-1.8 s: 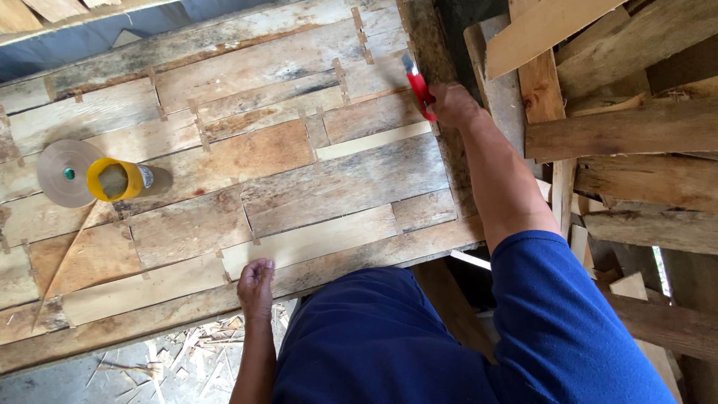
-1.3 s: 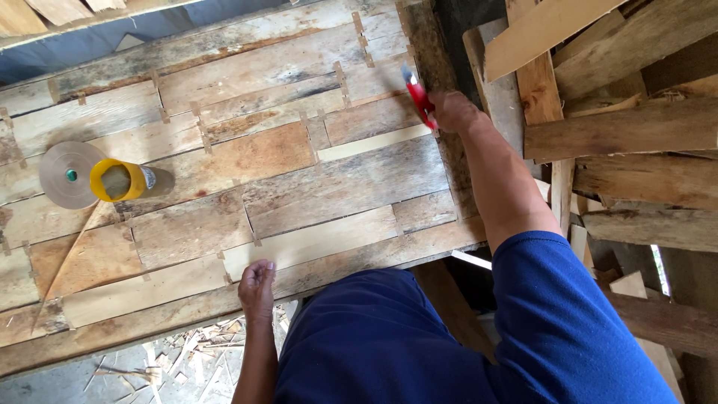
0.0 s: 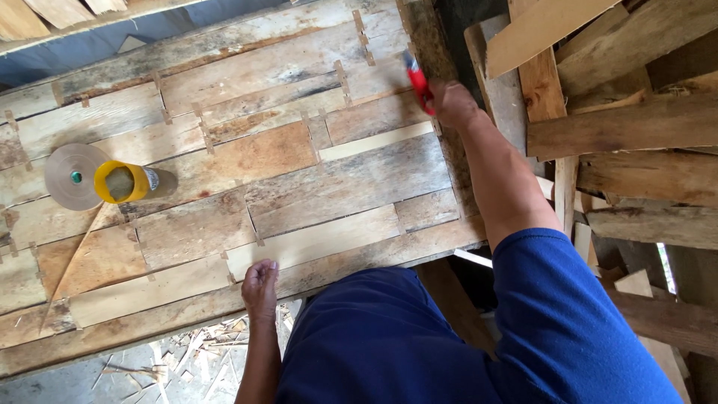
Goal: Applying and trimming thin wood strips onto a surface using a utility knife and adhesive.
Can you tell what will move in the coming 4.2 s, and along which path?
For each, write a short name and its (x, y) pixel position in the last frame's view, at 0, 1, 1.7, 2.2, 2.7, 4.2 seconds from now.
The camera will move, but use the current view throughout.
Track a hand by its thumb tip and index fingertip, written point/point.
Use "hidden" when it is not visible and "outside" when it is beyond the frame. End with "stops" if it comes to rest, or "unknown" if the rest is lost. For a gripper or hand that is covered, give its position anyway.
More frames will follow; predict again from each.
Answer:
red utility knife: (418, 82) (427, 82) (426, 86) (426, 97) (429, 101) (413, 58)
right hand: (429, 108)/(430, 98) (438, 108)/(440, 98) (438, 112)/(438, 103) (441, 119)/(439, 111) (441, 123)/(439, 114) (415, 80)/(418, 75)

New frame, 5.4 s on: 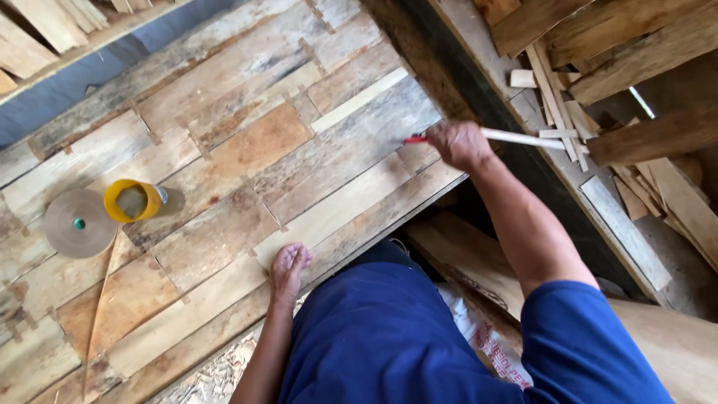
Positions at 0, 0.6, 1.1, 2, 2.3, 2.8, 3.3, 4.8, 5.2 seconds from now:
red utility knife: (420, 139) (445, 132) (472, 129) (406, 171) (419, 179) (424, 175) (423, 173) (426, 166) (426, 165)
narrow pale wood offcut: (519, 138) (576, 124) stops
left hand: (303, 250)/(303, 246) (303, 246)/(304, 245) (301, 243)/(305, 244) (305, 210)/(304, 215) (336, 173)/(308, 151) (333, 127)/(308, 99) (333, 128)/(306, 99) (330, 109)/(304, 79) (330, 85)/(307, 59)
right hand: (435, 137)/(444, 141) (455, 132)/(462, 126) (480, 131)/(496, 129) (407, 186)/(420, 181) (415, 192)/(429, 190) (419, 189)/(431, 189) (418, 186)/(430, 188) (421, 180)/(432, 183) (422, 178)/(434, 180)

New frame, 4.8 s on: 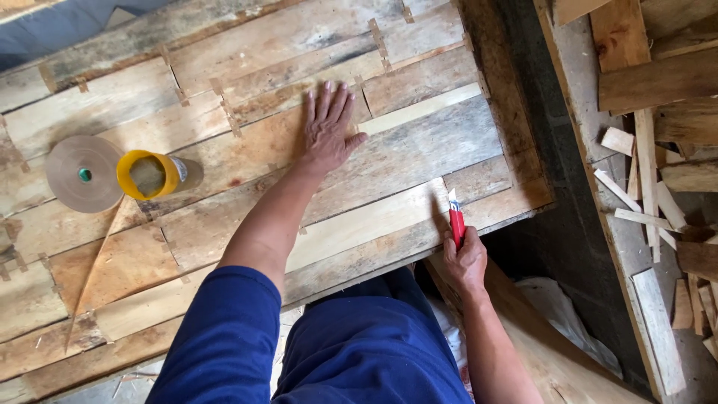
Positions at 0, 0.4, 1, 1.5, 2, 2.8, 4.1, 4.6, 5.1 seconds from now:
left hand: (370, 133)/(349, 89) (376, 105)/(358, 66) (379, 151)/(370, 109) (368, 140)/(352, 90) (374, 177)/(360, 126) (380, 206)/(374, 158) (333, 200)/(297, 161) (324, 215)/(288, 176) (334, 219)/(295, 177)

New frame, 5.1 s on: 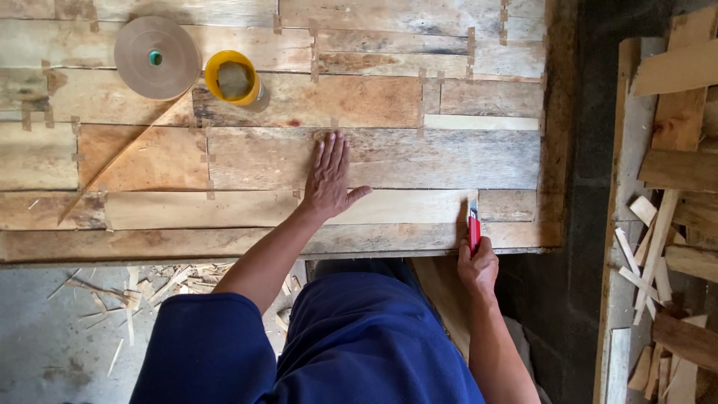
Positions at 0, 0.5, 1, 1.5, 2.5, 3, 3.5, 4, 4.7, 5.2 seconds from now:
red utility knife: (473, 229) (472, 231) (471, 227) (472, 230) (530, 200) (541, 202) (541, 202) (538, 201) stops
left hand: (372, 187)/(346, 137) (428, 152)/(419, 103) (427, 147)/(419, 97) (424, 174)/(425, 125) (460, 159)/(451, 112) (492, 78)/(475, 32) (485, 88)/(474, 36) (473, 128)/(471, 70) (506, 67)/(494, 20) (512, 64)/(502, 24)
right hand: (464, 242)/(473, 249) (463, 243)/(473, 250) (463, 241)/(472, 246) (466, 241)/(473, 246) (526, 212)/(543, 205) (537, 209)/(553, 207) (538, 210)/(551, 208) (535, 211)/(549, 208) stops

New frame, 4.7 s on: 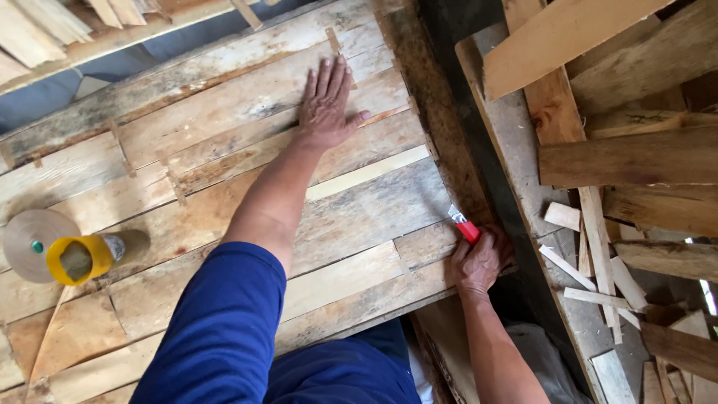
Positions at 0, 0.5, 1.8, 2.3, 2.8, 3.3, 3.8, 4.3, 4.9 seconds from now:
left hand: (369, 108)/(341, 62) (374, 102)/(353, 61) (371, 110)/(350, 60) (376, 90)/(353, 46) (415, 44)/(395, 5) (421, 69)/(403, 26) (421, 105)/(413, 64) (427, 134)/(424, 91) (430, 140)/(422, 98)

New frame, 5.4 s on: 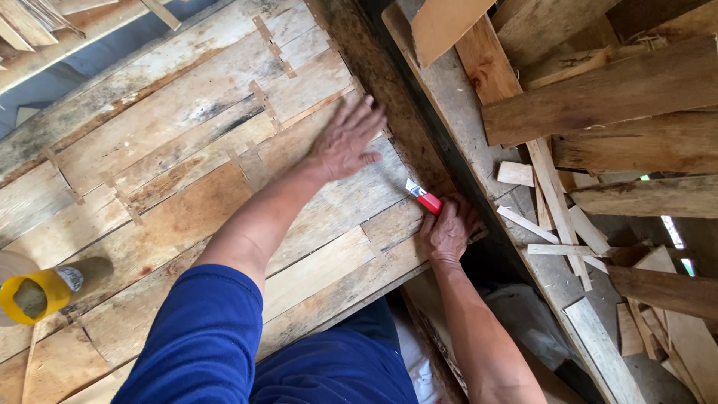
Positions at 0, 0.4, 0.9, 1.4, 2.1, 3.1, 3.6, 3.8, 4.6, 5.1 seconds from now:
red utility knife: (425, 198) (427, 195) (430, 189) (438, 189) (303, 287) outside (59, 394) (65, 388) (107, 359) (154, 320)
strip of brown paper tape: (28, 365) (28, 365) (28, 365) (28, 365) (28, 365) outside outside outside (23, 403) (57, 350)
left hand: (386, 154)/(385, 110) (393, 217)/(404, 174) (347, 250)/(323, 206) (216, 317)/(219, 314) (54, 377)/(62, 370) (51, 399)/(27, 375) (59, 397)/(27, 373) (60, 397)/(29, 372) (44, 399)/outside (101, 378)/(82, 372)
right hand: (430, 215)/(442, 198) (430, 209)/(441, 195) (429, 205)/(444, 193) (432, 204)/(451, 195) (305, 292)/(296, 279) outside/(49, 403) (68, 393)/(65, 386) (75, 385)/(75, 377) (115, 357)/(120, 351) (169, 322)/(157, 310)

